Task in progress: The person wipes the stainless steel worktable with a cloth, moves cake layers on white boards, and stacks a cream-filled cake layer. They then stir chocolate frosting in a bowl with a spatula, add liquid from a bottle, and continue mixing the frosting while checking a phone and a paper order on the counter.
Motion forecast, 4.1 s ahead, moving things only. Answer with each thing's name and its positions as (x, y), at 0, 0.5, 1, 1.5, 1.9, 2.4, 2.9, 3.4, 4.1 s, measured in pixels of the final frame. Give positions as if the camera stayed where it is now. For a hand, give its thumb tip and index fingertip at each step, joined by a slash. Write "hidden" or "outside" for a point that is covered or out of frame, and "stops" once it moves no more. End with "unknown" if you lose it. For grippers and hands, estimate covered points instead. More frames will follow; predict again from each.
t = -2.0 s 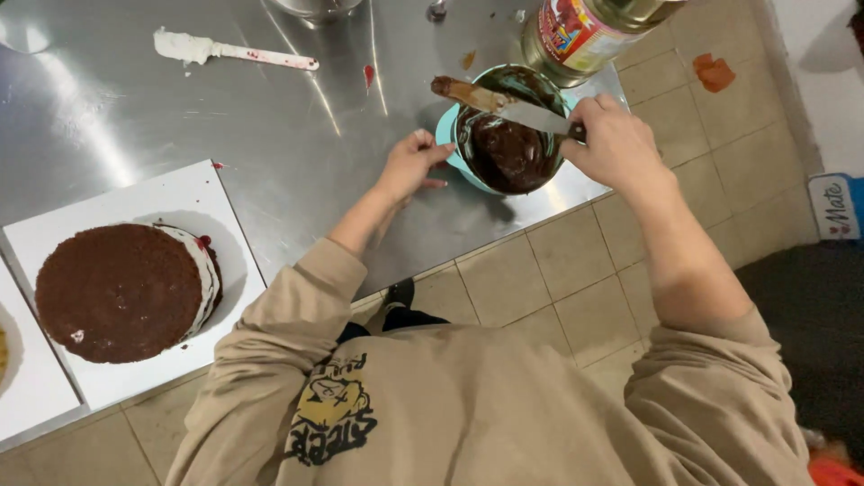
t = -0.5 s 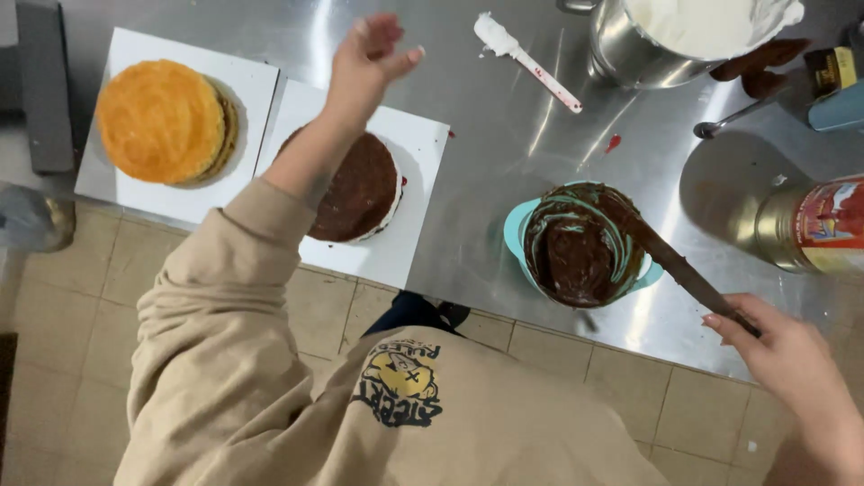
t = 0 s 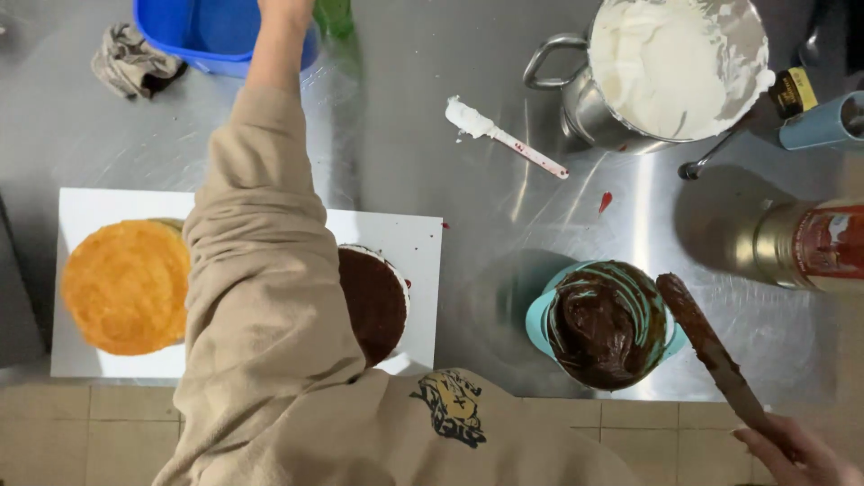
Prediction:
long metal spatula with wooden handle: (722, 367) (711, 392) (756, 418) (767, 438) (757, 444) (749, 446) (749, 443) (744, 434) (740, 424)
green plastic bottle: (333, 16) (408, 94) (547, 237) (534, 310) (522, 304) (564, 306) (594, 313) (609, 323) (594, 317)
right hand: (745, 432)/(753, 422) (734, 450)/(743, 434) (786, 484)/(792, 467) outside outside outside outside outside/(778, 483) outside/(774, 473)

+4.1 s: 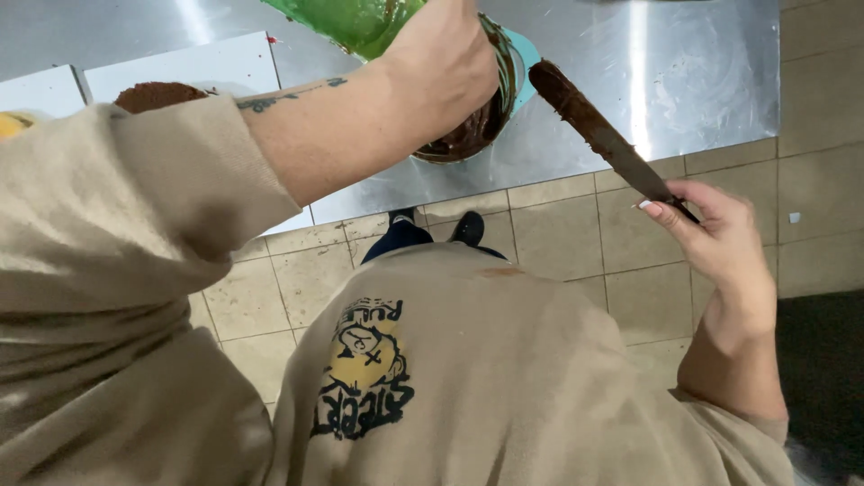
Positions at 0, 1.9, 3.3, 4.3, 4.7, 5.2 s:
teal bowl of chocolate frosting: (479, 101) (479, 101) (457, 83) (455, 93) (460, 100) (465, 109)
long metal spatula with wooden handle: (616, 146) (559, 97) (533, 221) (580, 144) (584, 83) (527, 202)
left hand: (447, 80)/(440, 70) outside (368, 58)/(395, 48) (396, 92)/(385, 49) (402, 93)/(396, 50) (412, 106)/(406, 65)
right hand: (648, 209)/(657, 189) (594, 134)/(597, 108) (563, 282)/(545, 238) (614, 175)/(627, 170) (617, 106)/(545, 53) (524, 218)/(512, 180)

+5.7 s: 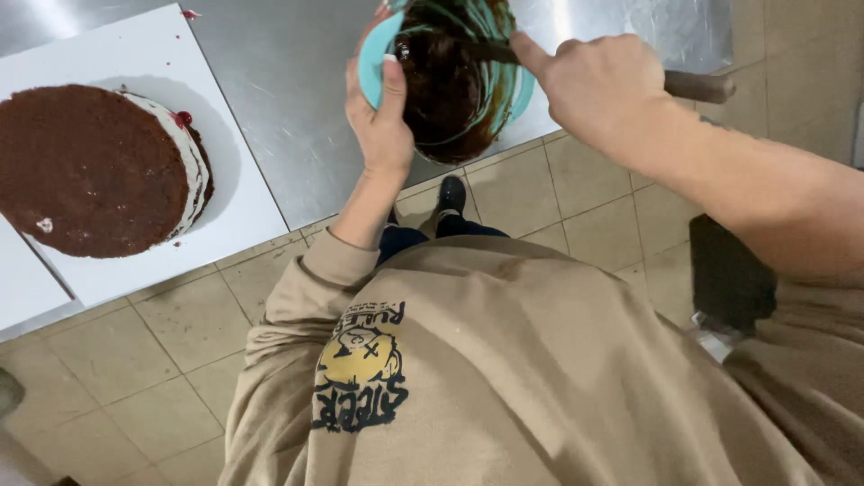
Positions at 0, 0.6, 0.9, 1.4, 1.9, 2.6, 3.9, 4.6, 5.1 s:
teal bowl of chocolate frosting: (450, 77) (461, 76) (465, 68) (471, 67) (471, 71) (466, 95) (467, 85) (466, 100) (461, 101)
long metal spatula with wooden handle: (574, 65) (571, 107) (565, 130) (580, 134) (586, 113) (561, 103) (574, 99) (547, 68) (520, 131)
left hand: (391, 63)/(388, 18) (412, 71)/(404, 23) (414, 55)/(411, 9) (413, 44)/(412, 5) (422, 42)/(423, 8) (415, 32)/outside (425, 33)/(429, 11) (426, 59)/(419, 20) (416, 48)/(413, 17)
right hand: (572, 84)/(520, 31) (524, 113)/(546, 99) (518, 149)/(512, 127) (514, 152)/(514, 136) (524, 128)/(515, 105) (530, 88)/(541, 75) (547, 106)/(563, 99) (530, 77)/(548, 81) (510, 144)/(515, 138)

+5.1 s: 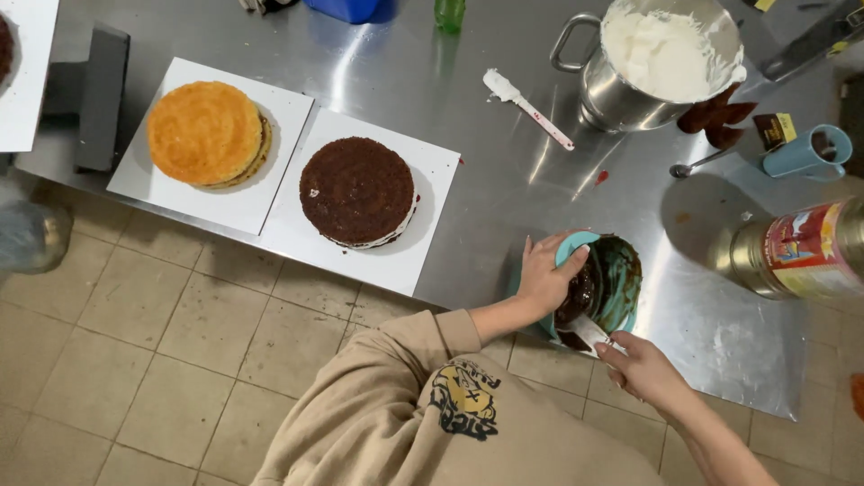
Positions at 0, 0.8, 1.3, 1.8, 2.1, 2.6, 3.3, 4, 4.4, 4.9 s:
teal bowl of chocolate frosting: (594, 293) (601, 296) (595, 289) (597, 305) (594, 295) (600, 290) (612, 300) (624, 310) (627, 315) (631, 318)
long metal spatula with wooden handle: (607, 346) (658, 358) (637, 360) (680, 324) (634, 369) (667, 331) (686, 347) (687, 364) (701, 360) (715, 361)
left hand: (586, 250)/(588, 236) (593, 250)/(598, 239) (580, 243)/(586, 240) (588, 255)/(591, 253) (581, 246)/(586, 247) (584, 254)/(592, 241) (597, 261)/(602, 249) (611, 272)/(615, 258) (620, 271)/(622, 259) (619, 275)/(619, 262)
right hand: (597, 349)/(599, 350) (613, 338)/(624, 334) (622, 350)/(633, 347) (641, 304)/(651, 303) (620, 360)/(631, 356) (629, 305)/(641, 308) (642, 324)/(655, 331) (656, 330)/(664, 337) (650, 326)/(662, 330) (659, 334)/(662, 336)

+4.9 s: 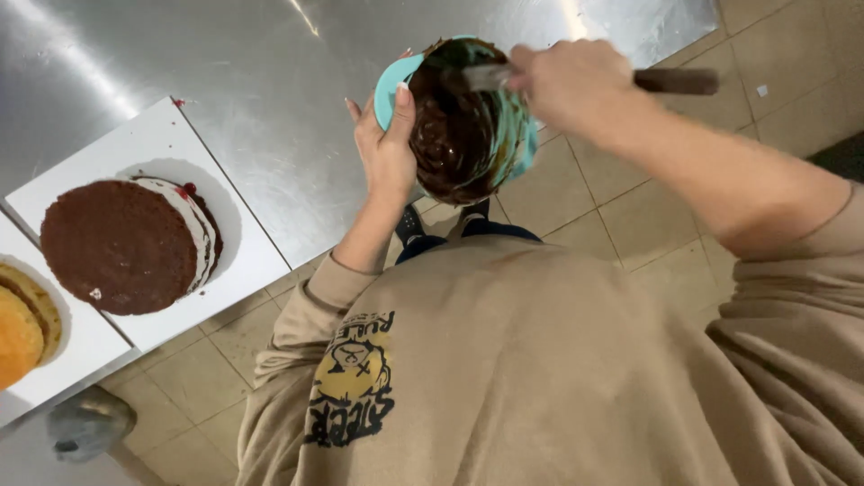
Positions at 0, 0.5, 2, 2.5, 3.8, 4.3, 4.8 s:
teal bowl of chocolate frosting: (460, 119) (466, 123) (451, 106) (452, 93) (481, 98) (482, 99) (475, 95)
long metal spatula with wooden handle: (574, 80) (571, 104) (553, 168) (569, 147) (591, 175) (625, 89) (561, 142)
left hand: (404, 92)/(402, 65) (417, 95)/(420, 66) (395, 98)/(396, 68) (403, 84)/(398, 49) (455, 121)/(436, 72) (447, 119)/(426, 72) (449, 122)/(421, 76)
right hand: (500, 107)/(511, 98) (507, 117)/(519, 109) (500, 176)/(509, 164) (507, 176)/(529, 160) (560, 182)/(568, 179) (573, 104)/(586, 94) (570, 152)/(582, 160)

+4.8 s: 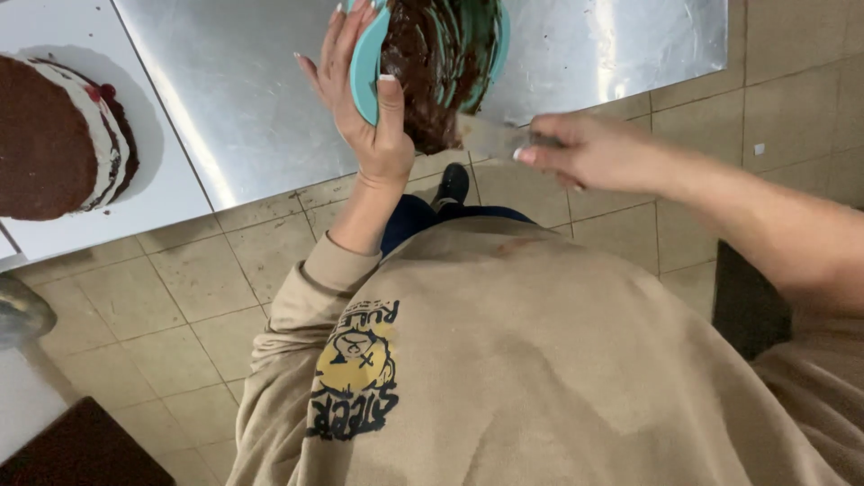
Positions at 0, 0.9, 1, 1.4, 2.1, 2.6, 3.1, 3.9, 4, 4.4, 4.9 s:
teal bowl of chocolate frosting: (431, 62) (421, 66) (409, 68) (426, 77) (425, 71) (416, 69) (359, 20) (349, 16) stops
long metal spatula with wooden handle: (520, 143) (569, 42) (561, 65) (579, 87) (591, 122) (564, 147) (503, 8) (454, 57) (453, 53) (444, 47) (452, 65)
left hand: (387, 84)/(370, 22) (354, 63)/(350, 14) (343, 48)/(341, 1) (361, 61)/(362, 15) (358, 44)/(357, 2) (348, 38)/(353, 1) (253, 13)/outside outside outside outside outside
right hand: (524, 156)/(538, 168) (512, 43)/(536, 32) (486, 62)/(508, 48) (511, 104)/(529, 87) (547, 142)/(540, 121) (517, 166)/(512, 141) (475, 33)/outside (453, 71)/(457, 43) (449, 66)/(453, 43) (448, 44)/(438, 19) (446, 72)/(447, 52)

